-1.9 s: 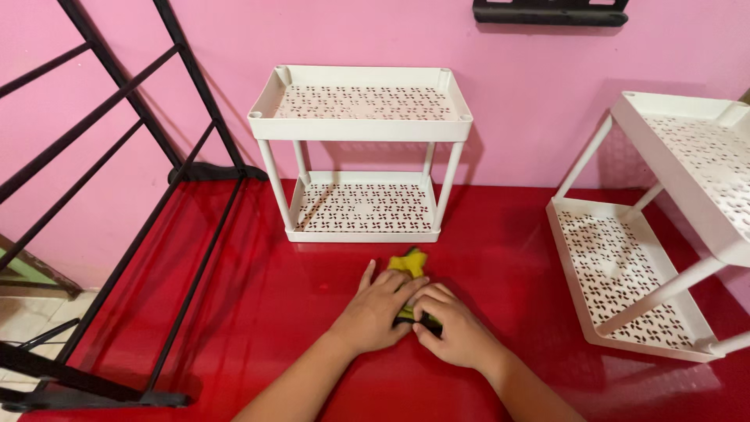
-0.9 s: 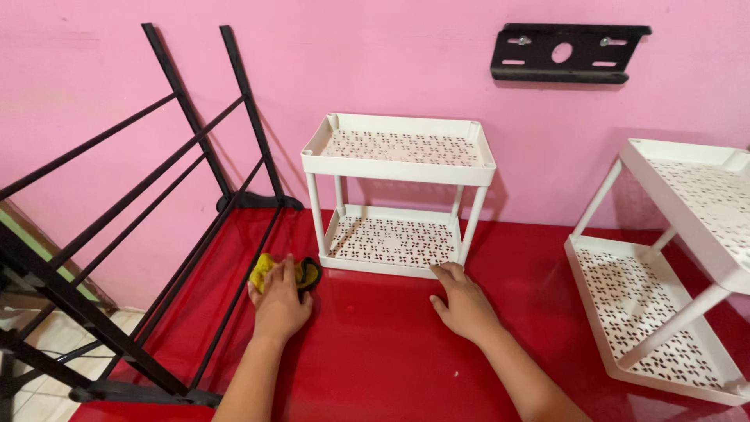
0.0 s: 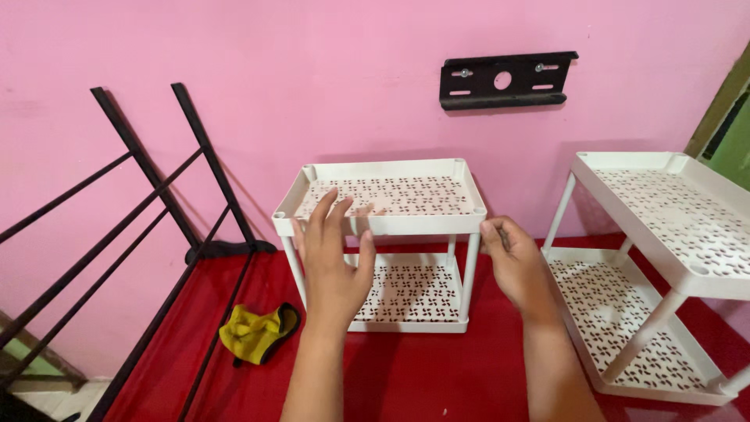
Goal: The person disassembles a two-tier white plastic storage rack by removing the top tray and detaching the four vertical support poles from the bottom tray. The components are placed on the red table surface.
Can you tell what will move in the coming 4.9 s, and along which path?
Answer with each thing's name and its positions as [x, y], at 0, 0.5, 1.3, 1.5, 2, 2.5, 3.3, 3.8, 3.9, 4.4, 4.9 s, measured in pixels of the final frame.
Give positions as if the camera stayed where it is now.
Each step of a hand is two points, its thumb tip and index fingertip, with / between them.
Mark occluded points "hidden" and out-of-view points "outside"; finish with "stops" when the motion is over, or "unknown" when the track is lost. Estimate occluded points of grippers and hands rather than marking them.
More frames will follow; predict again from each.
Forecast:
white perforated plastic tray: [382, 197] [376, 204] [374, 205] [375, 205] [401, 201] [408, 202] [411, 204] [411, 201] [411, 201] [408, 198] [428, 192]
white rack tray with four poles: [393, 290] [385, 295] [382, 299] [381, 298] [399, 291] [397, 292] [401, 293] [403, 293] [403, 293] [400, 290] [413, 283]
left hand: [367, 234]/[349, 200] [414, 253]/[403, 222] [417, 261]/[410, 218] [418, 264]/[412, 215] [382, 242]/[375, 208] [345, 246]/[325, 207] [338, 248]/[327, 205] [339, 246]/[325, 204] [340, 245]/[323, 202] [334, 235]/[292, 193] [354, 233]/[332, 204]
right hand: [482, 227]/[475, 237] [482, 246]/[452, 256] [480, 246]/[458, 260] [481, 244]/[461, 258] [503, 229]/[481, 231] [502, 233]/[493, 237] [502, 235]/[497, 241] [503, 233]/[501, 249] [503, 232]/[501, 249] [504, 233]/[501, 245] [498, 238]/[521, 207]

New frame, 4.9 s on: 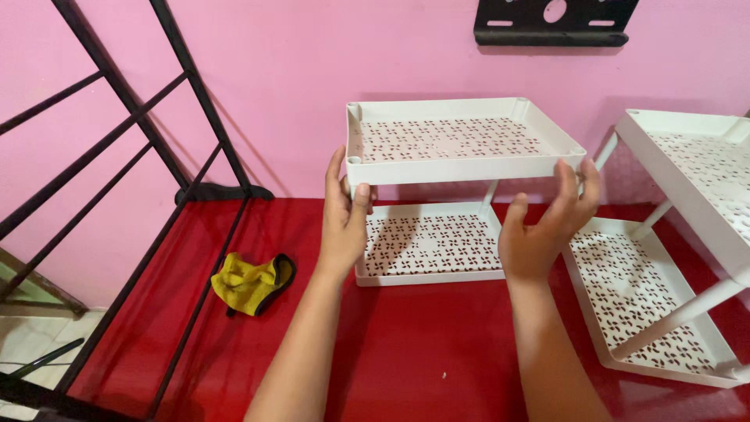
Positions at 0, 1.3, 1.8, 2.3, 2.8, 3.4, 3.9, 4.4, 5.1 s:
white perforated plastic tray: [455, 140] [483, 146] [521, 158] [521, 157] [523, 165] [450, 159] [454, 160] [440, 169] [465, 157]
white rack tray with four poles: [431, 244] [455, 244] [486, 260] [483, 258] [481, 265] [428, 262] [428, 271] [425, 277] [452, 268]
left hand: [366, 184]/[341, 149] [428, 220]/[430, 211] [431, 207]/[435, 204] [406, 207]/[405, 207] [346, 178]/[355, 182] [333, 175]/[332, 161] [353, 183]/[357, 159] [376, 234]/[377, 185] [435, 228]/[435, 229]
right hand: [528, 197]/[565, 163] [425, 226]/[424, 188] [429, 227]/[429, 185] [419, 233]/[423, 186] [405, 240]/[412, 199] [409, 258]/[412, 228] [460, 246]/[468, 206] [513, 251]/[509, 218] [477, 224]/[476, 199]

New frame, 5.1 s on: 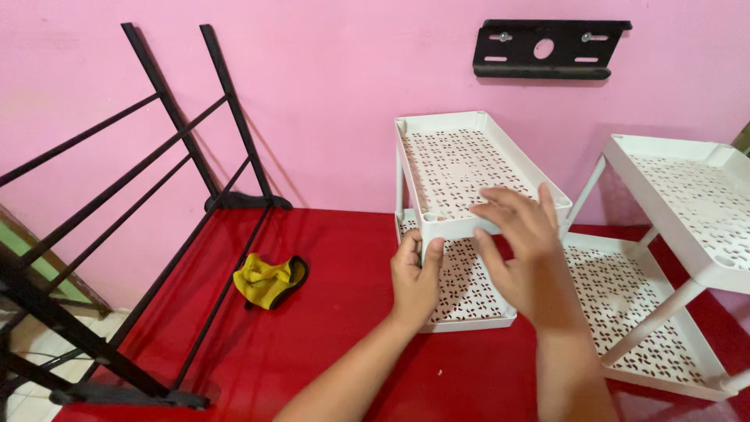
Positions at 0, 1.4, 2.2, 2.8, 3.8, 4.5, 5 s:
white perforated plastic tray: [469, 171] [481, 172] [479, 171] [482, 170] [472, 174] [446, 180] [441, 181]
white rack tray with four poles: [455, 274] [460, 274] [460, 275] [460, 275] [452, 276] [428, 273] [422, 275]
left hand: [440, 237]/[441, 239] [439, 239]/[446, 228] [439, 238]/[444, 247] [438, 227]/[422, 240] [457, 242]/[433, 254] [494, 276]/[470, 275] [498, 284]/[477, 272]
right hand: [477, 233]/[476, 210] [448, 241]/[446, 210] [476, 238]/[478, 202] [583, 233]/[588, 195] [572, 229]/[573, 193] [561, 204]/[567, 178] [526, 221]/[519, 202]

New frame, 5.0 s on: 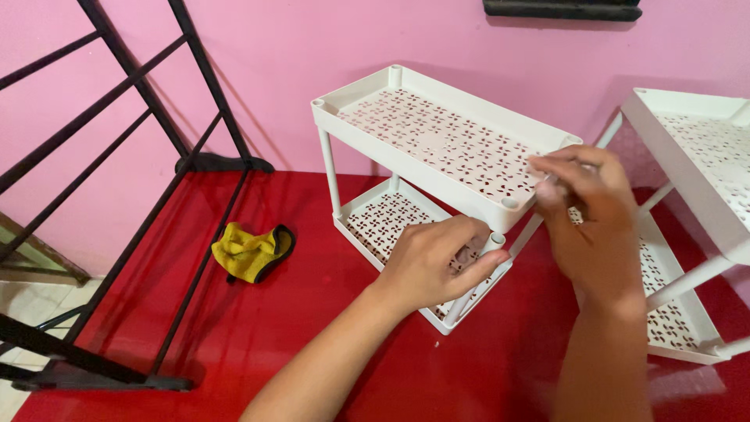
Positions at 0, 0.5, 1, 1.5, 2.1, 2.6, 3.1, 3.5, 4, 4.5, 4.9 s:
white perforated plastic tray: [443, 141] [443, 143] [446, 145] [448, 142] [462, 129] [468, 130] [465, 132] [456, 139] [447, 130] [474, 117] [472, 104]
white rack tray with four poles: [420, 249] [422, 249] [421, 251] [421, 247] [435, 237] [443, 239] [442, 238] [442, 237] [443, 237] [442, 240] [407, 243]
left hand: [505, 258]/[481, 244] [483, 243]/[473, 226] [316, 155]/[300, 132] [332, 161]/[314, 132] [356, 164]/[361, 160] [371, 168]/[378, 165] [367, 173]/[373, 167] [375, 170]/[372, 163] [382, 175]/[375, 160] [382, 262]/[387, 249] [339, 273]/[349, 262]
right hand: [539, 187]/[533, 165] [500, 231]/[511, 203] [478, 250]/[497, 208] [504, 237]/[512, 201] [567, 185]/[566, 154] [541, 191]/[549, 159] [543, 188]/[553, 164] [537, 189]/[549, 164] [523, 187]/[539, 168] [549, 188]/[563, 171] [554, 180]/[574, 156]

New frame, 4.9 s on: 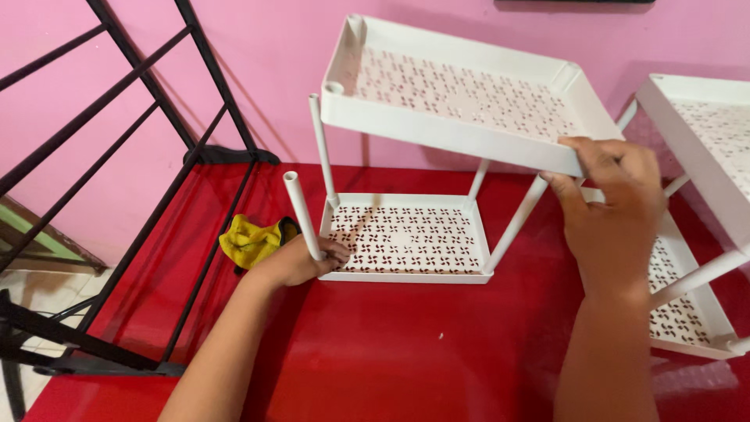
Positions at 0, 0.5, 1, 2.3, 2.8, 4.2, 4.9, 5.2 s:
white perforated plastic tray: [463, 97] [500, 106] [505, 124] [405, 200] stops
white rack tray with four poles: [404, 238] [386, 272] [382, 280] [384, 280] [354, 291] [362, 283] stops
left hand: [336, 268]/[347, 257] [304, 296]/[324, 270] [291, 310]/[318, 280] [218, 245]/[203, 227] [422, 288]/[414, 260] [447, 300]/[441, 265] stops
right hand: [549, 175]/[569, 151] [557, 171]/[570, 152] [549, 186]/[568, 162] [466, 249]/[465, 238] [430, 229]/[428, 236] [432, 216]/[438, 230] [443, 207]/[441, 230] [439, 210]/[447, 229]

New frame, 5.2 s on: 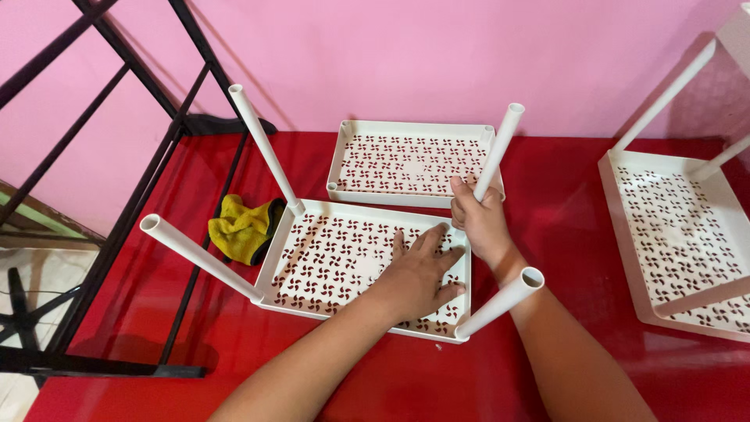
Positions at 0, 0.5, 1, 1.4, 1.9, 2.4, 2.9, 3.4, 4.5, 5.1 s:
left hand: [463, 291]/[458, 249] [469, 292]/[460, 244] [470, 288]/[456, 233] [469, 286]/[456, 231] [468, 286]/[456, 232] stops
right hand: [458, 181]/[467, 204] [455, 189]/[465, 208] [460, 192]/[466, 193] [464, 184]/[462, 192] [467, 181]/[461, 191] [469, 178]/[464, 181] [467, 178]/[463, 197] [467, 176]/[463, 203] [462, 231]/[470, 218] [462, 226]/[470, 213]

